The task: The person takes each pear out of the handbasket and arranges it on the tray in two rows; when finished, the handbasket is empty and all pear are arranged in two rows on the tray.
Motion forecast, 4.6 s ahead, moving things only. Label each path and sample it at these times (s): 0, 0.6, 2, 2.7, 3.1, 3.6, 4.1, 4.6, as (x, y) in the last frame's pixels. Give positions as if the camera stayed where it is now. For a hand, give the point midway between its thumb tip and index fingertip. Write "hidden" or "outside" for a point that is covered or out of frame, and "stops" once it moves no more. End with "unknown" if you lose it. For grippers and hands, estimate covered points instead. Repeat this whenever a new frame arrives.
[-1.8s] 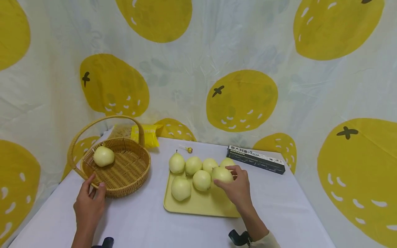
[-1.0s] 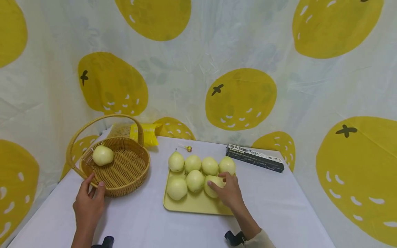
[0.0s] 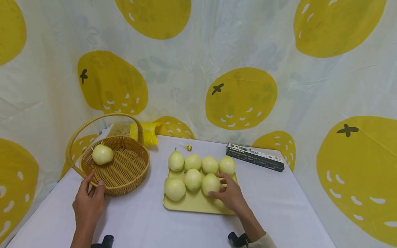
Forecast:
right hand: (217, 186) (219, 180) (154, 163) (118, 158) (107, 155) stops

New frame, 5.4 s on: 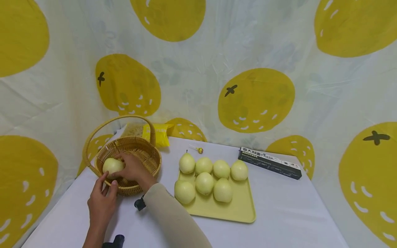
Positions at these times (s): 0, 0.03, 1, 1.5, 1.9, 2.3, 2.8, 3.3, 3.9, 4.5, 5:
pale yellow pear: (113, 167) (113, 167) (116, 158) (123, 157) (132, 158) (150, 160) (170, 164) (190, 171) (213, 181) (242, 192) (245, 194)
right hand: (114, 168) (115, 168) (117, 158) (124, 156) (133, 157) (152, 160) (174, 164) (194, 172) (219, 180) (247, 189) (249, 193)

